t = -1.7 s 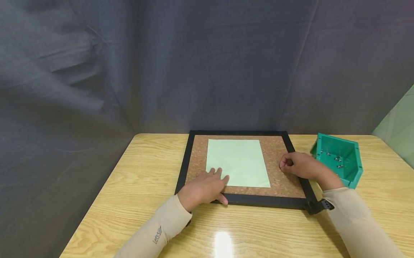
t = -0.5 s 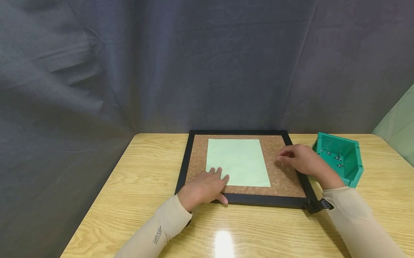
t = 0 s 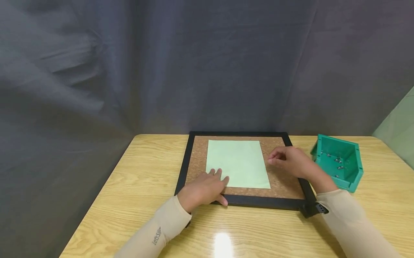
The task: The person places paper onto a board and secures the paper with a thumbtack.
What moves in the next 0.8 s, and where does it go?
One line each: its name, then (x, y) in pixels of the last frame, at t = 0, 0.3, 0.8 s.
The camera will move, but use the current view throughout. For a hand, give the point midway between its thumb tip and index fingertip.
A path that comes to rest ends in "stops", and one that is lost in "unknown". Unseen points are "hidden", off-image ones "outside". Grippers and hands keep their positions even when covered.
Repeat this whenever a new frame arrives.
small metal thumbtack: (268, 161) (252, 159) (228, 147)
right hand: (273, 162) (259, 160) (232, 148)

